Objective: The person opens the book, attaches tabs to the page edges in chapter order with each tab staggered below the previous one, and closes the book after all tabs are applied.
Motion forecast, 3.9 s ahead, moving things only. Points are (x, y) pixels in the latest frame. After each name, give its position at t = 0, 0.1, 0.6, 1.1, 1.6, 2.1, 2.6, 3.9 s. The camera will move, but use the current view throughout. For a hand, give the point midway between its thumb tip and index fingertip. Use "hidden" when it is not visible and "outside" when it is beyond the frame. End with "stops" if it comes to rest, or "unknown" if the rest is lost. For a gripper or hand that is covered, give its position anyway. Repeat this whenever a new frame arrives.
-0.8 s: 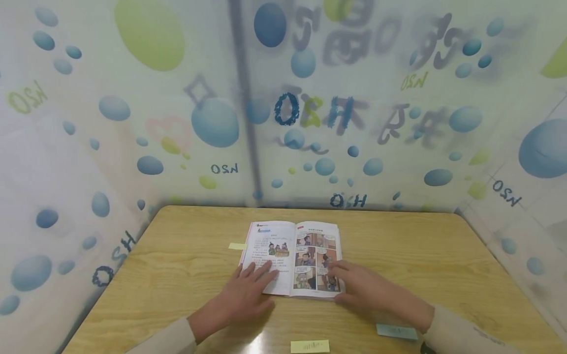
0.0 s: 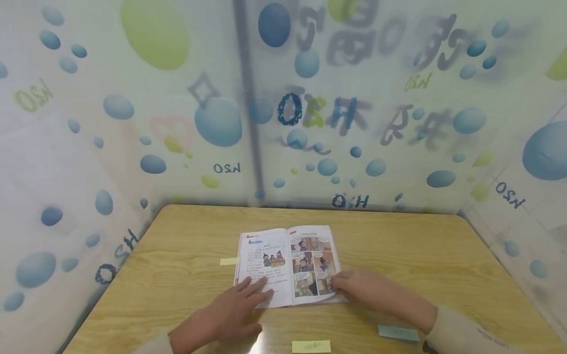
left hand: (263, 310) (262, 309) (281, 294) stops
right hand: (329, 294) (329, 296) (322, 298) (321, 297) (318, 294) (318, 294) (322, 290) (327, 260)

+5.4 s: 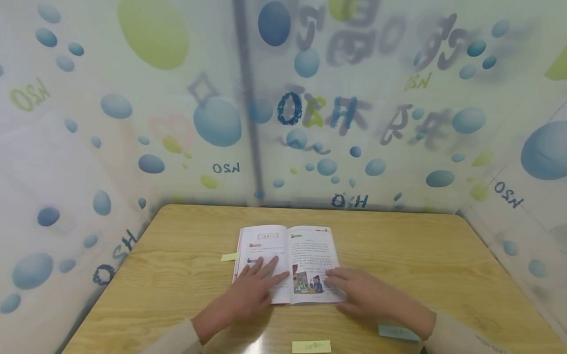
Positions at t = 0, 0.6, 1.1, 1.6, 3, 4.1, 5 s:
left hand: (274, 283) (289, 285) (297, 285) (299, 284) (288, 239) (291, 288) (291, 296)
right hand: (324, 295) (323, 301) (336, 297) (343, 285) (312, 298) (312, 305) (312, 308)

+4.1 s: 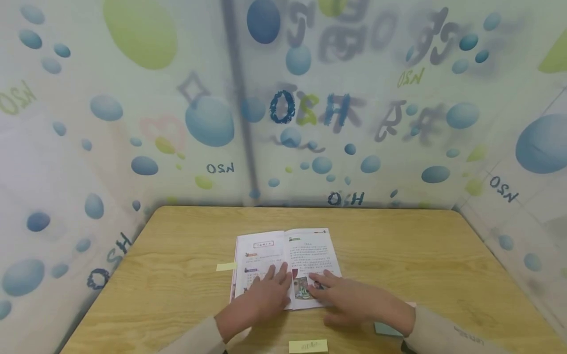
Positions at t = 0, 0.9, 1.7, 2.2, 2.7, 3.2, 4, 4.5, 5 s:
pink sticky tab pad: (397, 307) (397, 307) (397, 307) (397, 307) (397, 307) (397, 307) (396, 307) (394, 301) (380, 285)
left hand: (286, 288) (287, 296) (285, 307) (284, 301) (287, 303) (288, 293) (286, 279) (286, 278) (283, 274)
right hand: (308, 305) (308, 307) (317, 300) (355, 275) (384, 303) (391, 312) (390, 311) (384, 303) (371, 287)

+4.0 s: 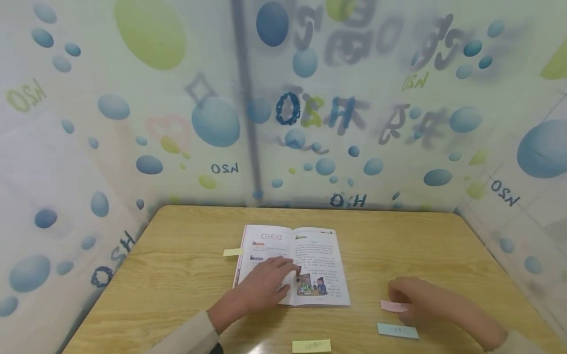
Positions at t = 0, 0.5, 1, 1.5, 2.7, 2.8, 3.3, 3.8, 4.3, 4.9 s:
pink sticky tab pad: (399, 308) (397, 302) (384, 286) (362, 272) (317, 267) (316, 267) (313, 266) stops
left hand: (290, 279) (290, 278) (287, 274) (288, 273) (303, 267) (304, 268) (302, 269) stops
right hand: (393, 312) (387, 304) (374, 287) (355, 275) (310, 272) (308, 271) (313, 272) (313, 273) (311, 270) (316, 270)

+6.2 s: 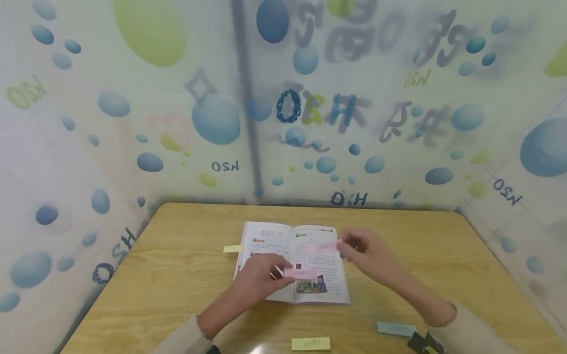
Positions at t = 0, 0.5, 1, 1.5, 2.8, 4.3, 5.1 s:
pink sticky tab pad: (300, 273) (291, 306) (286, 318) stops
single pink sticky tab: (323, 248) (346, 244) (345, 253) (342, 257) (330, 269) (347, 256) (352, 265)
left hand: (289, 278) (278, 310) (273, 322) (281, 308) (313, 265) (330, 255) (336, 264)
right hand: (331, 248) (352, 246) (349, 254) (346, 258) (334, 268) (354, 257) (359, 266)

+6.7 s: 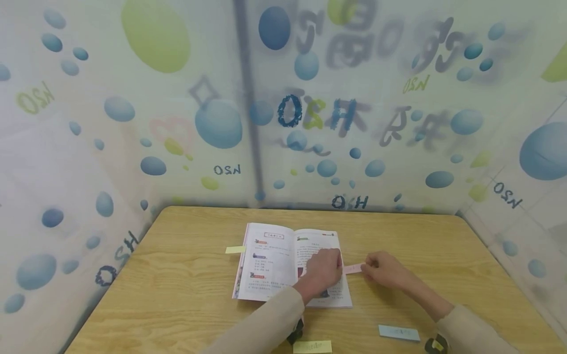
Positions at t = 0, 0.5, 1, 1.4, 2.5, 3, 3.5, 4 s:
left hand: (335, 269) (328, 273) (309, 289) (293, 291) (264, 299) (263, 299) (280, 288) (305, 274)
right hand: (359, 271) (356, 255) (335, 274) (322, 298) (320, 299) (328, 286) (329, 263) (319, 258)

